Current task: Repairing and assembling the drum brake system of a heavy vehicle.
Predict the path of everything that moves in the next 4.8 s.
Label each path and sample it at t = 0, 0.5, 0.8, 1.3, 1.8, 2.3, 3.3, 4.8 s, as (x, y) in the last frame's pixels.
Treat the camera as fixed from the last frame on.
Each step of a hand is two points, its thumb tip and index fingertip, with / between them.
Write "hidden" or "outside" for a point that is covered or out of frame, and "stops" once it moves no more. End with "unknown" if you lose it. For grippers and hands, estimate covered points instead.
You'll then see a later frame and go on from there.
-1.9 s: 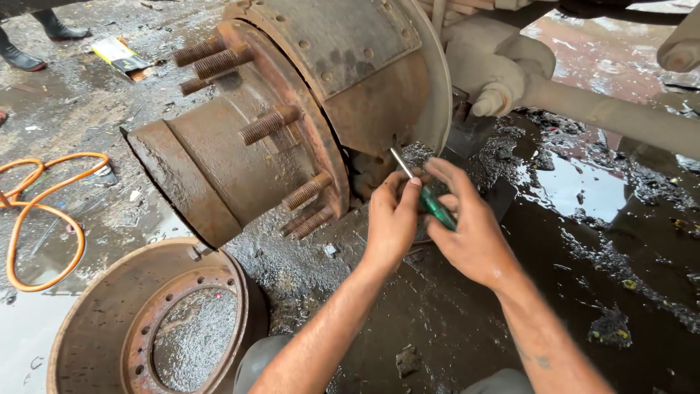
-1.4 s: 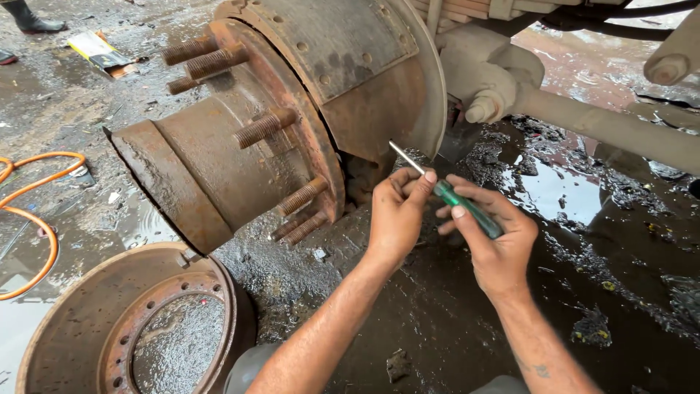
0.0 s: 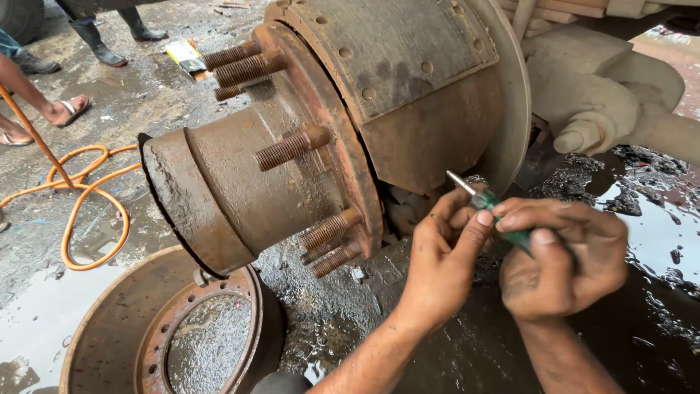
green-handled screwdriver: (492, 206) (472, 219) (483, 212) (493, 208) (477, 237) (491, 250) (479, 252) (495, 239)
left hand: (487, 215)/(484, 191) (473, 225)/(479, 215) (481, 222)/(489, 208) (499, 226)/(506, 204) (502, 243)/(496, 258) (509, 262)/(506, 277) (498, 264)/(488, 275) (506, 238)/(516, 254)
right hand: (545, 236)/(549, 204) (487, 269)/(483, 261) (517, 257)/(507, 246) (566, 263)/(556, 248) (513, 316)/(508, 305) (513, 313)/(519, 306) (492, 310)/(491, 302) (551, 303)/(542, 289)

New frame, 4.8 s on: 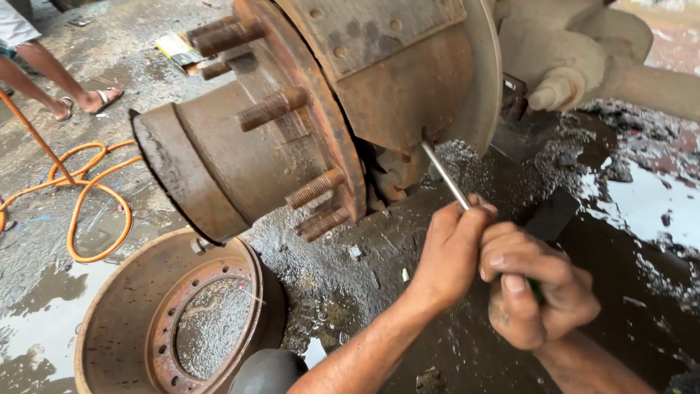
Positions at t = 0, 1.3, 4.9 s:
curved brake shoe with riveted lining: (383, 44) hidden outside
left hand: (480, 206)/(492, 223) (429, 199)/(452, 214) unknown
right hand: (521, 268)/(512, 255) (391, 272)/(371, 252) (335, 9)/outside

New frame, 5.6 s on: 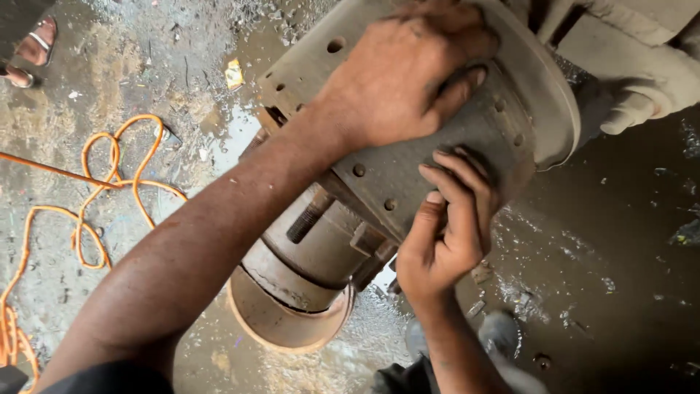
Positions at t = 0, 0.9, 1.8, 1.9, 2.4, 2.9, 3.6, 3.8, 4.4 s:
curved brake shoe with riveted lining: (410, 137) (386, 74) (441, 59) (435, 55) (418, 61) (393, 82) (373, 83) (373, 76) (332, 72)
left hand: (470, 80)/(481, 52) (518, 116)/(500, 93) (631, 77)/(561, 84) (631, 71)/(565, 78) (608, 66)/(581, 61) (581, 56)/(522, 85) (559, 53)/(514, 67) (559, 38)/(527, 52) (478, 38)/(434, 67)
right hand: (438, 191)/(427, 167) (436, 154)/(459, 145) (514, 132)/(598, 90) (511, 135)/(572, 96) (531, 112)/(571, 89) (517, 111)/(520, 102) (519, 81)/(520, 80) (519, 64)/(518, 76) (467, 31)/(467, 52)

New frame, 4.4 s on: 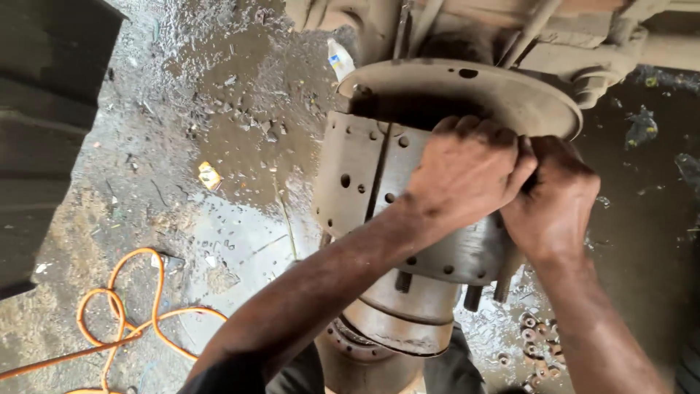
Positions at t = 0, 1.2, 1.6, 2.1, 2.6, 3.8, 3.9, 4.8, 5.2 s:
curved brake shoe with riveted lining: (410, 199) (440, 200) (441, 206) (439, 204) (435, 200) (478, 201) (489, 200) (464, 199) (452, 203)
left hand: (527, 146)/(487, 165) (527, 164)/(504, 124) (585, 157)/(525, 164) (595, 145)/(527, 168) (578, 145)/(526, 168) (583, 151)/(542, 151) (591, 156)/(556, 150) (548, 186)/(539, 178) (560, 185)/(544, 189)
right hand: (518, 145)/(519, 154) (589, 194)/(589, 176) (547, 171)/(544, 162) (531, 165)/(532, 161) (530, 164)/(529, 163) (533, 297)/(529, 284) (519, 304)/(520, 289) (523, 246)/(496, 262) (537, 239)/(515, 261)

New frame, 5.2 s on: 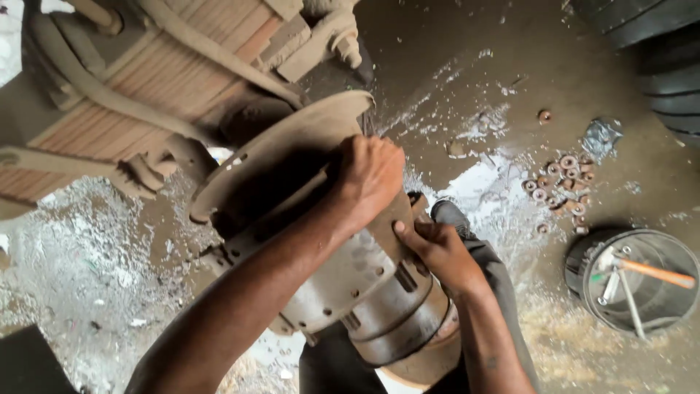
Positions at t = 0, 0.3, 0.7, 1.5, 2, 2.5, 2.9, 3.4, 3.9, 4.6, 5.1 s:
curved brake shoe with riveted lining: (323, 257) (329, 257) (339, 250) (333, 251) (332, 263) (331, 254) (333, 256) (330, 258) (331, 266) (333, 265) (336, 257)
left hand: (391, 162)/(386, 171) (385, 163)/(380, 171) (387, 163)/(377, 173) (380, 169)/(377, 172) (384, 182)/(379, 173) (376, 182)/(375, 171) (376, 175)/(374, 174) (378, 167)/(372, 176) (396, 181)/(374, 195) (399, 182)/(379, 166) (389, 176)/(379, 184)
right hand: (398, 228)/(403, 252) (390, 240)/(397, 259) (403, 240)/(421, 261) (377, 200)/(379, 183) (378, 205)/(378, 187) (377, 195)/(382, 175) (375, 195)/(381, 175) (383, 192)/(382, 181) (385, 178)/(378, 187) (397, 176)/(390, 171) (397, 195)/(400, 197)

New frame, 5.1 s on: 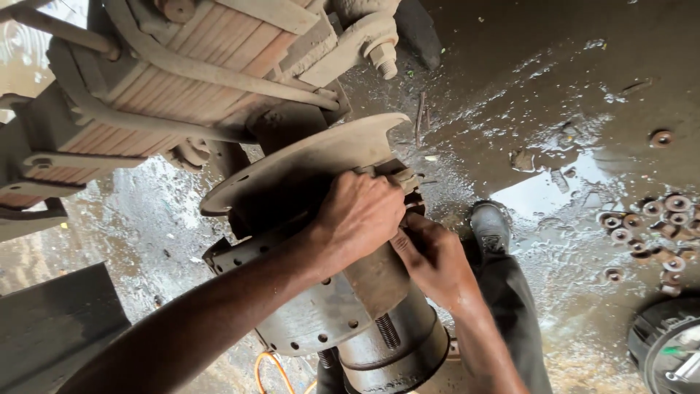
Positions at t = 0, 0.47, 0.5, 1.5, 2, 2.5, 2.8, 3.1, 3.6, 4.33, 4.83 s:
curved brake shoe with riveted lining: (312, 282) (318, 290) (316, 287) (302, 273) (287, 277) (281, 278) (276, 279) (279, 276) (287, 271) stops
left hand: (392, 205)/(380, 211) (388, 209)/(375, 196) (387, 210)/(373, 197) (353, 184)/(363, 148) (336, 179)/(344, 152) (336, 195)/(338, 170) (315, 197)/(305, 189) (331, 203)/(317, 200) (333, 225)/(328, 198) stops
right hand: (392, 232)/(398, 231) (382, 246)/(400, 237) (381, 248)/(399, 237) (390, 192)/(385, 192) (376, 200)/(379, 203) (374, 213)/(366, 211) (372, 214)/(365, 202) (372, 210)/(365, 199) (374, 199)/(363, 187) (377, 196)/(368, 180) (386, 192)/(377, 176)

